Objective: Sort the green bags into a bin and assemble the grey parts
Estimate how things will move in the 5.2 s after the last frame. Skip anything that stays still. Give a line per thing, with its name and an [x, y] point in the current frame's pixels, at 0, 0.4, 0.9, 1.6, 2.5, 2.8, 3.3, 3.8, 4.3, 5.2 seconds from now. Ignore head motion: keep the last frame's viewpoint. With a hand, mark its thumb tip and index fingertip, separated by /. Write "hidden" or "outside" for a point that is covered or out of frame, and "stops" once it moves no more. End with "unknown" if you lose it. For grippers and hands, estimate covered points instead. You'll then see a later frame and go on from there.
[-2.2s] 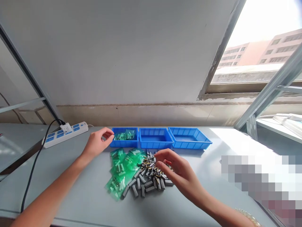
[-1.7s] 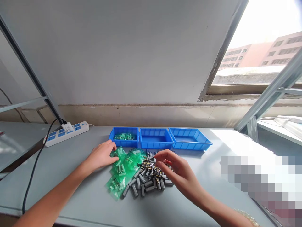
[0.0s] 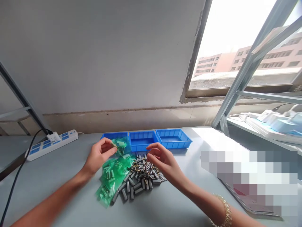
green bag of small parts: [121, 146] [115, 142] [115, 142] [115, 142] [115, 142] [115, 142] [115, 142] hidden hidden hidden
green bag of small parts: [121, 166] [121, 166] [121, 169] [134, 167] [136, 166] [134, 165] [137, 170] [117, 138] [113, 141] [113, 141]
green bag of small parts: [109, 173] [109, 173] [109, 173] [109, 173] [109, 173] [109, 173] [109, 173] [109, 173] [100, 173] [133, 170]
left hand: [117, 147]/[113, 147] [111, 140]/[109, 136] [122, 166]/[120, 167] [130, 165]/[129, 163] [129, 167]/[131, 168] [129, 163]/[129, 168] [129, 171]/[130, 176] [114, 136]/[113, 133] [98, 178]/[100, 170] [129, 172]/[127, 175]
right hand: [147, 154]/[147, 152] [149, 152]/[149, 151] [148, 153]/[148, 153] [138, 167]/[143, 166] [142, 166]/[145, 167] [139, 166]/[143, 164] [146, 164]/[145, 171] [143, 158]/[144, 158] [142, 160]/[143, 161] [143, 167]/[142, 173]

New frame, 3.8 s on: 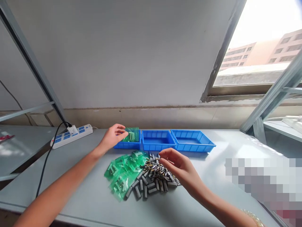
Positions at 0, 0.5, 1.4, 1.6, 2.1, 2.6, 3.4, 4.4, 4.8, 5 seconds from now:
green bag of small parts: [113, 170] [114, 166] [148, 168] [150, 168] [150, 166] [128, 137] [128, 137] [128, 137] [128, 137] hidden
green bag of small parts: hidden hidden hidden hidden hidden [135, 160] [148, 169] [152, 169] [148, 161] [131, 135]
left hand: [127, 132]/[127, 129] [112, 172]/[114, 164] [144, 170]/[142, 173] [139, 174]/[143, 182] [143, 167]/[142, 167] [120, 135]/[119, 130] [144, 159]/[144, 164] [142, 174]/[147, 179] [143, 159]/[140, 161] [129, 137]/[127, 135]
right hand: [159, 158]/[160, 158] [158, 159]/[158, 160] [159, 168]/[158, 173] [164, 170]/[160, 181] [159, 165]/[159, 161] [161, 161]/[159, 161] [153, 168]/[152, 162] [164, 166]/[161, 178] [157, 161]/[157, 158] [159, 158]/[157, 158]

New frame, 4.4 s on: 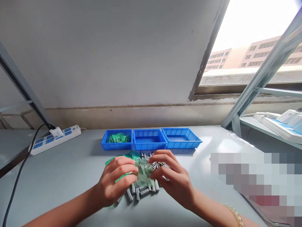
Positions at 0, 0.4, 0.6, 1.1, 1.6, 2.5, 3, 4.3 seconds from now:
green bag of small parts: [143, 172] [139, 163] [122, 136] [117, 139] [117, 139] [117, 139] hidden hidden
green bag of small parts: hidden hidden [122, 165] [120, 167] [139, 169] [142, 168] [119, 137] [119, 137]
green bag of small parts: [111, 167] [111, 167] [111, 167] [111, 167] [111, 167] [111, 167] [111, 167] [143, 172]
left hand: [133, 178]/[138, 183] [134, 161]/[131, 163] [119, 138]/[118, 137] [122, 168]/[125, 162] [135, 166]/[135, 165] [134, 170]/[133, 171] [111, 135]/[110, 128] [132, 172]/[134, 179]
right hand: [156, 168]/[153, 181] [149, 162]/[148, 158] [150, 159]/[149, 158] [149, 160]/[149, 163] [142, 174]/[147, 175] [151, 166]/[153, 161] [151, 159]/[150, 158] [152, 168]/[152, 175]

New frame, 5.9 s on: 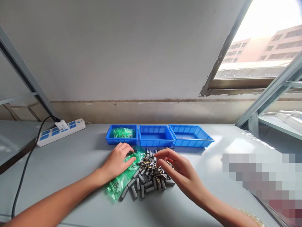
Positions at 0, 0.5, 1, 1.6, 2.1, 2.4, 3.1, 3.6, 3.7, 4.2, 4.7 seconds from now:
green bag of small parts: [136, 156] [136, 154] [145, 157] [150, 165] [151, 172] [148, 165] [122, 132] stops
green bag of small parts: [127, 165] [127, 165] [127, 165] [127, 165] [127, 165] [127, 165] [127, 165] [132, 150] [140, 157] [149, 169] [149, 165]
left hand: [135, 158]/[136, 155] [134, 154]/[132, 157] [131, 157]/[134, 161] [140, 167]/[139, 166] [137, 175]/[143, 181] [139, 161]/[137, 162] [125, 150]/[122, 149] [130, 155]/[127, 148] [136, 159]/[131, 155] [137, 166]/[138, 173] [136, 166]/[139, 169]
right hand: [158, 158]/[154, 160] [159, 159]/[155, 160] [156, 157]/[153, 166] [156, 165]/[157, 169] [165, 165]/[163, 178] [157, 161]/[156, 154] [158, 159]/[155, 161] [156, 159]/[153, 156] [154, 162]/[151, 153] [160, 164]/[161, 174] [160, 164]/[159, 168]

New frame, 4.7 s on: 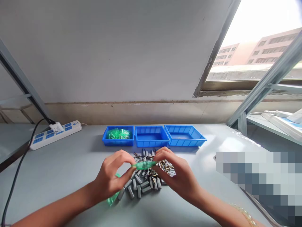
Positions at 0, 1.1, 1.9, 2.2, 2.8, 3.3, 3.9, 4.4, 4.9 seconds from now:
green bag of small parts: [145, 165] [119, 134] [119, 134] [119, 134] hidden hidden hidden hidden hidden
green bag of small parts: [113, 197] [110, 179] [143, 167] [145, 171] [126, 136] [117, 136] stops
left hand: [132, 167]/[135, 170] [109, 179]/[115, 172] [137, 167]/[136, 163] [133, 174]/[138, 182] [124, 139]/[123, 138] [125, 156]/[128, 148] [151, 207]/[157, 161] [135, 151]/[137, 141] [128, 145]/[132, 137]
right hand: [155, 164]/[155, 168] [153, 160]/[150, 164] [147, 170]/[154, 171] [160, 164]/[156, 177] [156, 158]/[153, 156] [160, 152]/[158, 153] [159, 196]/[158, 157] [173, 148]/[169, 133] [167, 148]/[160, 138]

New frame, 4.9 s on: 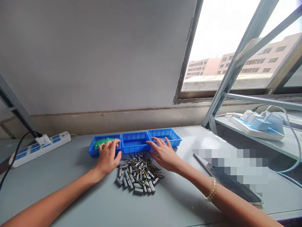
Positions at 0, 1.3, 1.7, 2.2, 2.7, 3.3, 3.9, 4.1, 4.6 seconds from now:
grey metal cylinder: [119, 182] [134, 171] [138, 167] [140, 140] [142, 138] stops
grey metal cylinder: [125, 182] [125, 182] [125, 182] [125, 182] [120, 182] [134, 180] [139, 165] [140, 167] [140, 141]
left hand: [119, 151]/[122, 143] [140, 176]/[136, 176] [133, 174]/[130, 173] [120, 164]/[125, 164] [119, 182]/[122, 184] [145, 190]/[140, 188] [131, 178]/[131, 179] [130, 181]/[133, 185] [120, 169]/[120, 169]
right hand: [154, 151]/[147, 142] [134, 173]/[135, 176] [137, 170]/[140, 170] [142, 143]/[137, 141] [143, 157]/[139, 158] [132, 182]/[134, 186] [139, 169]/[138, 166] [134, 175]/[137, 171] [143, 139]/[138, 136]

